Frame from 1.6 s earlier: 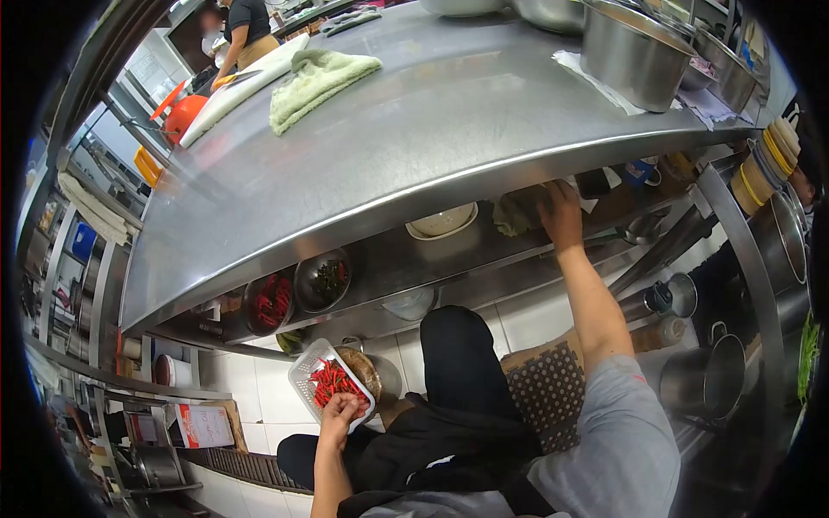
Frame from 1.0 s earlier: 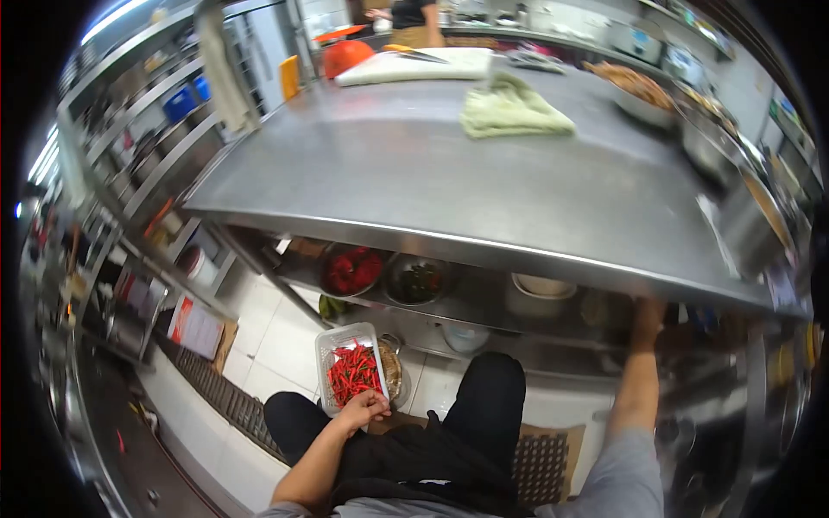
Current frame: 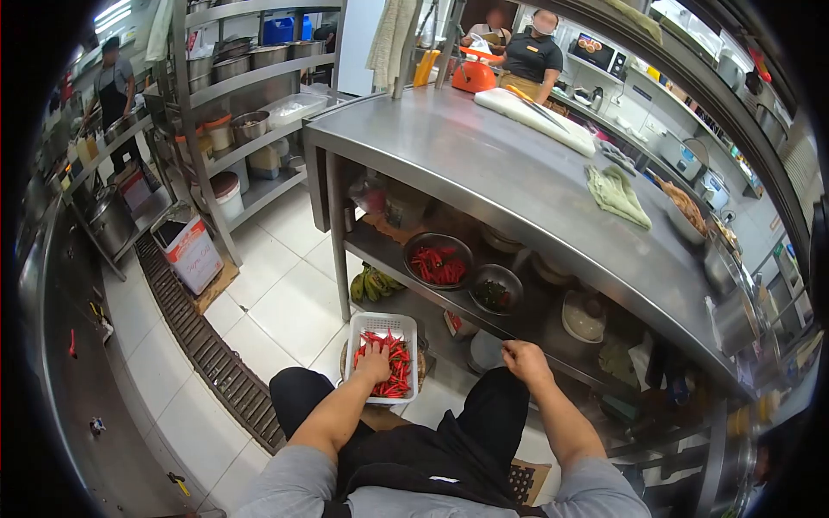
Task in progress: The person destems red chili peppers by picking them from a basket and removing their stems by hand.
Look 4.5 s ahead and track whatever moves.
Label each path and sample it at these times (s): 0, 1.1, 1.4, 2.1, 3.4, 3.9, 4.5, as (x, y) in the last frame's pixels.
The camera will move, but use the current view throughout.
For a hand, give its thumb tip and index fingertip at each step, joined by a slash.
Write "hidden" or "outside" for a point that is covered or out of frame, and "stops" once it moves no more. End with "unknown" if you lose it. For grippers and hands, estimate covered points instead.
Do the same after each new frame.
handful of red chili peppers: hidden hidden hidden (400, 354) hidden (419, 359) (413, 357)
left hand: (387, 367)/(383, 344) (389, 333)/(387, 329) (397, 339)/(394, 337) (400, 344)/(396, 347) (397, 355)/(396, 348) (418, 358)/(416, 361) (416, 345)/(411, 353)
right hand: (506, 348)/(505, 342) (465, 363)/(473, 366) (466, 359)/(472, 361) (412, 360)/(412, 358) (457, 338)/(456, 334) (433, 359)/(427, 349) (426, 363)/(425, 361)

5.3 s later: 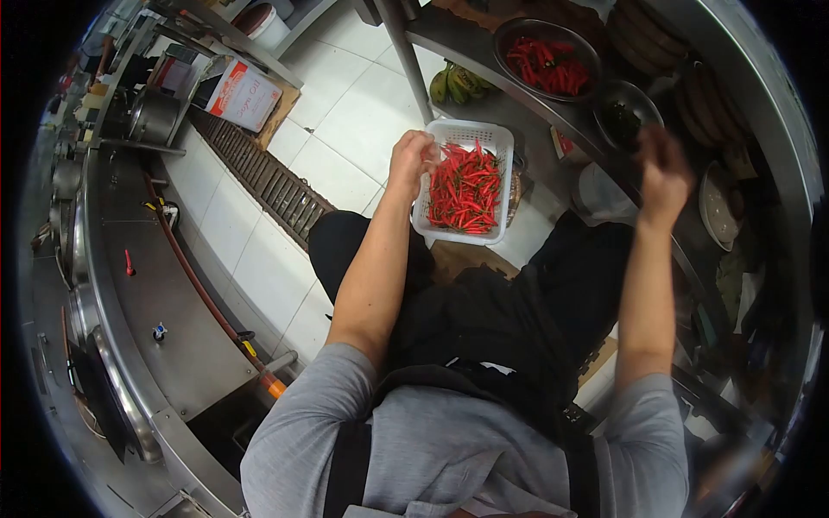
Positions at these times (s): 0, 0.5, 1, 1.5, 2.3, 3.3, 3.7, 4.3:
white plastic basket of red chilies: (465, 181) (465, 182) (480, 174) stops
handful of red chili peppers: hidden hidden hidden hidden (493, 174) (495, 193) (500, 178) (510, 191)
left hand: (430, 134)/(433, 140) (429, 168)/(415, 181) (440, 165)/(431, 169) (478, 175)/(477, 168) (493, 145)/(491, 158) (502, 199)/(497, 194) (514, 176)/(510, 179) (518, 169)/(520, 174)
right hand: (640, 131)/(641, 122) (607, 171)/(605, 162) (600, 178)/(601, 170) unknown

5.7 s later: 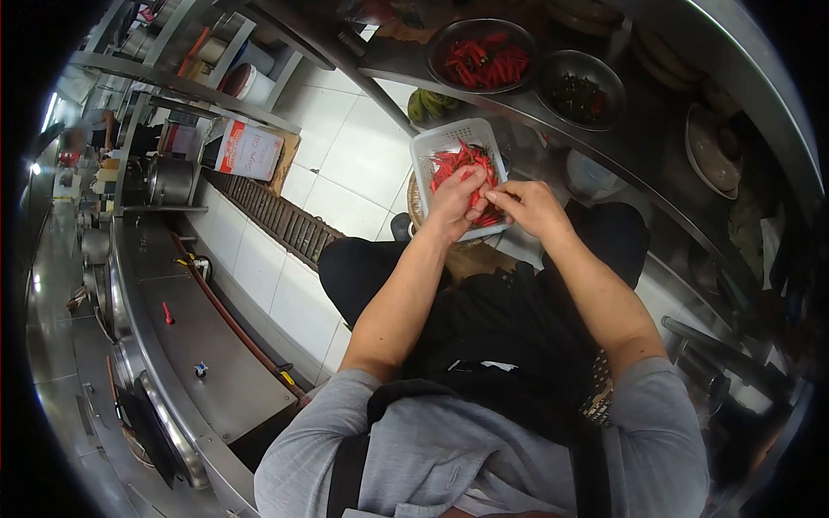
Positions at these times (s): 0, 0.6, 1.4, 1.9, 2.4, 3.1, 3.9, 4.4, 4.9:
left hand: (480, 166)/(486, 171) (492, 165)/(494, 171) (484, 205)/(476, 195) (461, 181)/(455, 182) (482, 160)/(478, 166) (483, 183)/(478, 181) (492, 205)/(491, 193) (479, 205)/(473, 189) (484, 199)/(477, 185)
right hand: (494, 192)/(495, 191) (508, 188)/(504, 181) (577, 113)/(578, 101) (522, 171)/(522, 163) (497, 188)/(498, 186) (595, 85)/(598, 76) (517, 172)/(516, 165) (498, 193)/(498, 187) (501, 195)/(501, 195)

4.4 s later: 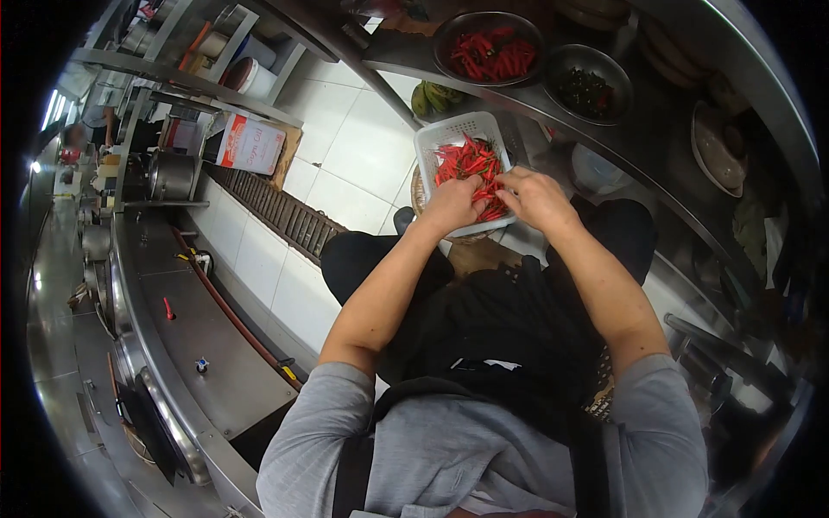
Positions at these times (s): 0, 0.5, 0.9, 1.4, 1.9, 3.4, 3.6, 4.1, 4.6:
handful of red chili peppers: (484, 193) (485, 191) (477, 183) (445, 138) hidden hidden hidden hidden hidden
left hand: (484, 198)/(478, 182) (489, 193)/(483, 179) (488, 186)/(484, 173) (459, 126)/(457, 137) (499, 51)/(488, 31) (456, 188)/(451, 176) stops
right hand: (504, 186)/(504, 181) (507, 189)/(507, 188) (510, 181)/(506, 184) (604, 99)/(606, 85) (556, 145)/(550, 135) (539, 150)/(537, 144) stops

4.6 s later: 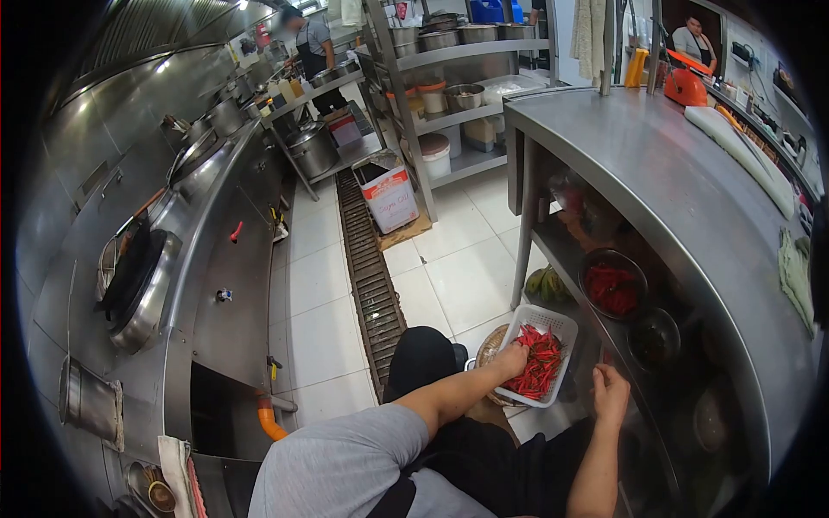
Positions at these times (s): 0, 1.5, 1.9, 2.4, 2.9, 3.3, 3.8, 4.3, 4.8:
handful of red chili peppers: hidden (554, 368) (529, 363) (550, 382) (560, 363) (562, 349) (573, 357) (576, 365) (566, 367)
left hand: (520, 356)/(520, 350) (558, 370)/(558, 366) (533, 368)/(533, 363) (553, 386)/(557, 380) (565, 367)/(565, 363) (569, 345)/(571, 341) (579, 360)/(582, 352) (583, 369)/(581, 363) (571, 370)/(571, 363)
right hand: (598, 368)/(599, 364) (563, 375)/(566, 375) (567, 376)/(570, 381) (574, 371)/(576, 367) (570, 377)/(567, 377) (580, 369)/(576, 369) (595, 365)/(594, 361) (588, 371)/(586, 367) (585, 373)/(585, 371)

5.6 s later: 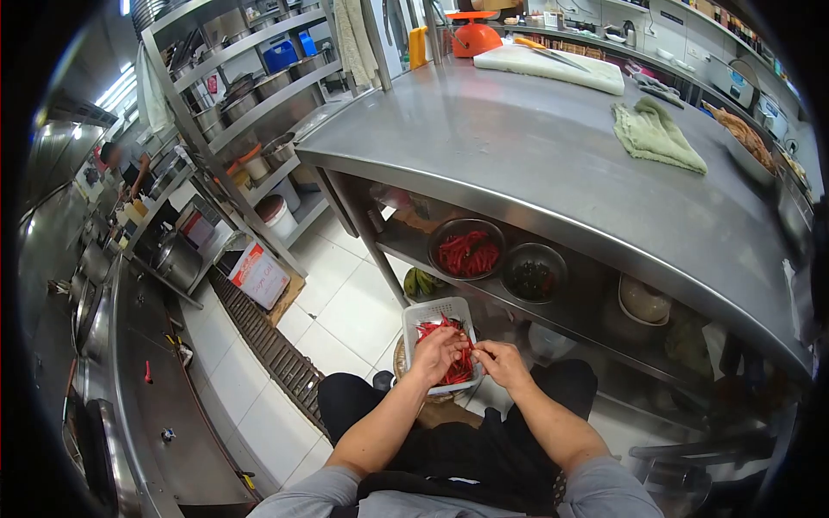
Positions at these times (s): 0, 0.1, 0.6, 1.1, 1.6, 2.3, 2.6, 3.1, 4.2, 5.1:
handful of red chili peppers: (460, 346) (454, 336) (464, 350) (458, 375) (469, 340) (466, 350) (465, 352) (468, 349) (468, 345) (454, 344)
left hand: (451, 328)/(455, 328) (447, 329)/(450, 326) (464, 338)/(466, 340) (460, 358)/(460, 362) (467, 334)/(470, 332) (466, 333)/(471, 338) (466, 337)/(470, 342) (469, 335)/(471, 341) (477, 344)/(476, 341) (458, 330)/(461, 328)
right hand: (477, 349)/(474, 348) (479, 349)/(477, 348) (479, 351)/(479, 351) (470, 375)/(469, 374) (482, 344)/(479, 347) (480, 356)/(475, 350) (478, 356)/(474, 351) (485, 351)/(480, 347) (483, 349)/(480, 350) (499, 339)/(493, 337)

